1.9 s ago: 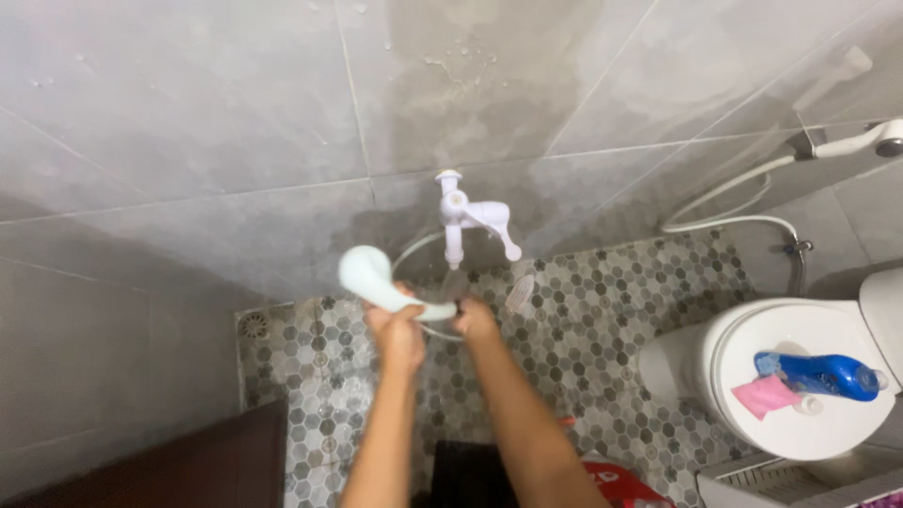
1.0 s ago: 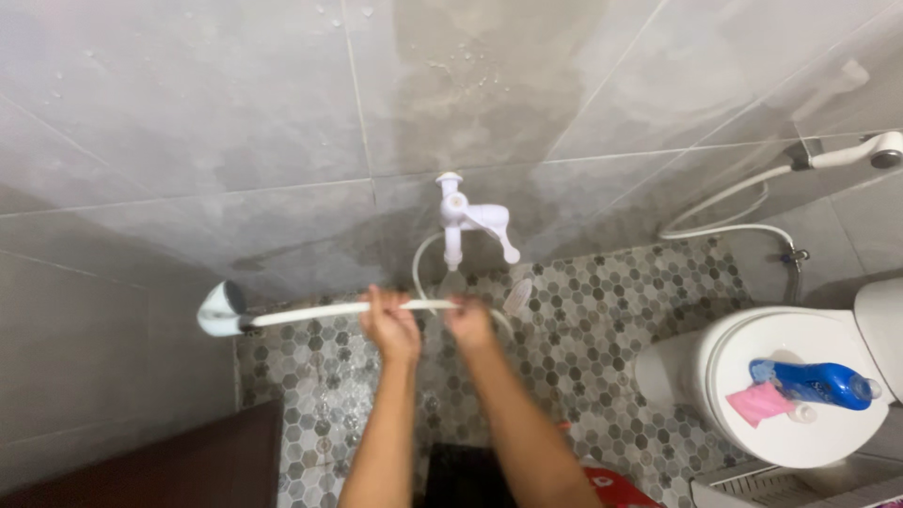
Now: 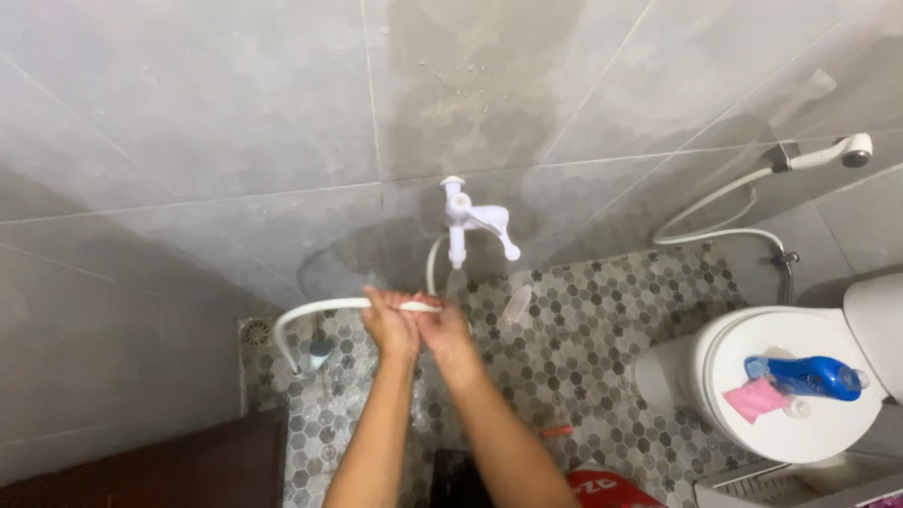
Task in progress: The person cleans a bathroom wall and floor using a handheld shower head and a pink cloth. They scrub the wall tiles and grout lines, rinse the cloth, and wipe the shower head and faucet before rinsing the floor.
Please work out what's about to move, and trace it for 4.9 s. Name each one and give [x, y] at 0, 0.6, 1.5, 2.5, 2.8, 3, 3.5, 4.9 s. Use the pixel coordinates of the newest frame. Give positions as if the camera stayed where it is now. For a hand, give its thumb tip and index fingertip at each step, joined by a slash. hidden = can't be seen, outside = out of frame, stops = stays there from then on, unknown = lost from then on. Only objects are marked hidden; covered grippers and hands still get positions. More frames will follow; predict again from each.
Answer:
white shower head with hose: [319, 353] [321, 348] [328, 339] [418, 295] [419, 285] [382, 308] [299, 276] [408, 273]
left hand: [350, 296]/[367, 306] [337, 308]/[359, 325] [231, 334]/[257, 361] [416, 286]/[439, 278] [411, 281]/[427, 274] [384, 295]/[402, 292] [391, 302]/[404, 312] [414, 281]/[410, 280]
right hand: [441, 295]/[433, 293] [433, 319]/[431, 319] [450, 232]/[450, 225] [534, 308]/[531, 323] [695, 342]/[683, 350] [706, 362]/[688, 367] [456, 310]/[448, 305] [433, 320]/[432, 305]

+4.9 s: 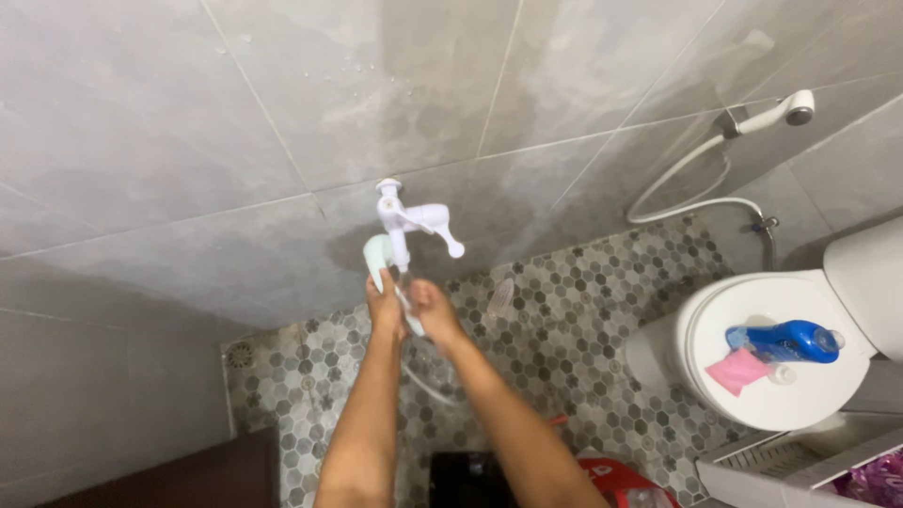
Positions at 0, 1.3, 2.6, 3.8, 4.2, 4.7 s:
white shower head with hose: [380, 261] [528, 272] [372, 290] [388, 287] [393, 271] [388, 254]
small orange stick-shaped tool: [557, 419] [565, 386] [388, 166] [419, 256] [434, 262] [410, 262]
white faucet lever: [406, 216] [406, 216] [402, 159] [446, 209] stops
left hand: [385, 268]/[384, 267] [519, 300]/[512, 282] [381, 318]/[371, 310] [402, 319]/[389, 309] [418, 289]/[409, 280] [420, 266]/[410, 259]
right hand: [410, 303]/[408, 288] [574, 368]/[558, 381] [385, 182]/[389, 126] [416, 254]/[416, 244] [443, 241]/[430, 263] [436, 253]/[438, 252]

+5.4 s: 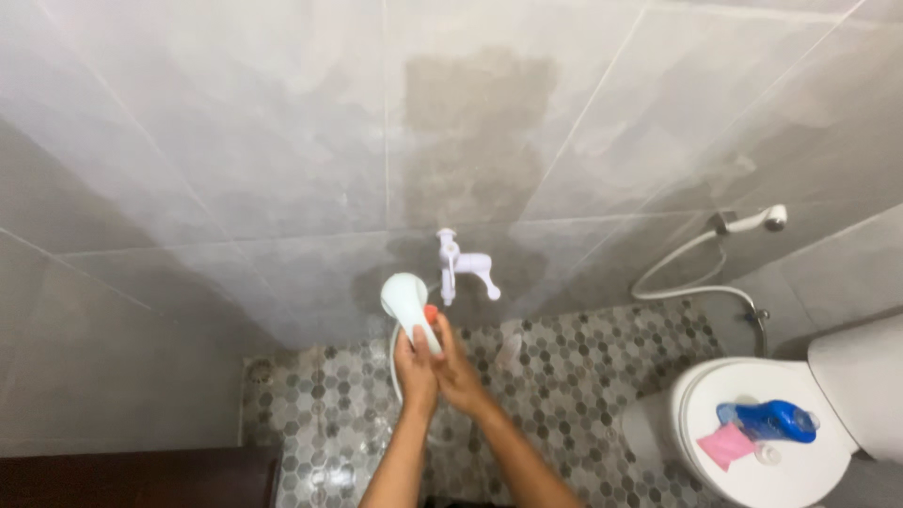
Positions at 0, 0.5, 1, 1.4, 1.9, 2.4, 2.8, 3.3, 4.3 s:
white shower head with hose: [408, 303] [451, 174] outside hidden hidden hidden hidden hidden hidden
small orange stick-shaped tool: [430, 315] [390, 285] outside hidden outside hidden hidden hidden hidden
left hand: [415, 327]/[426, 317] [425, 308]/[422, 280] outside outside outside unknown
right hand: [434, 356]/[438, 313] [463, 238]/[493, 194] outside outside unknown

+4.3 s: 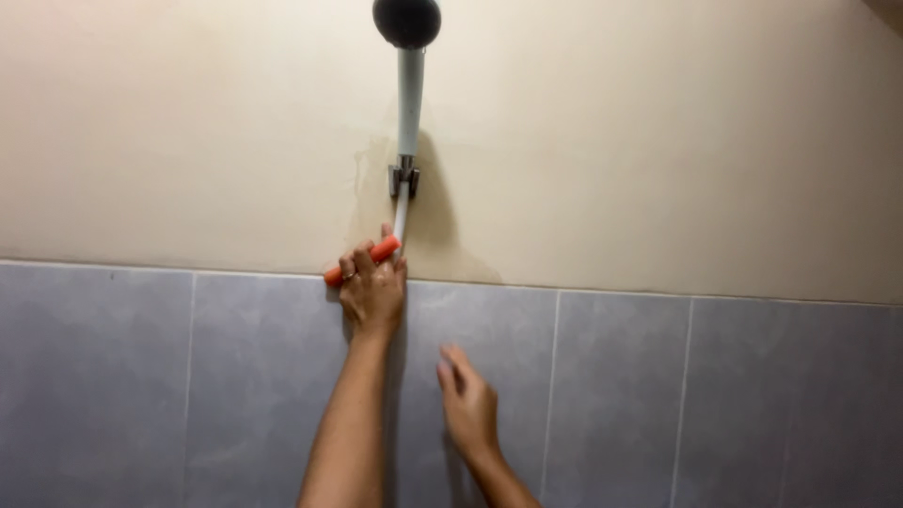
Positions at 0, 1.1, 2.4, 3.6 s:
small orange stick-shaped tool: [363, 261] outside outside outside
left hand: [400, 255]/[388, 228] outside outside outside
right hand: [441, 360]/[447, 342] outside outside outside

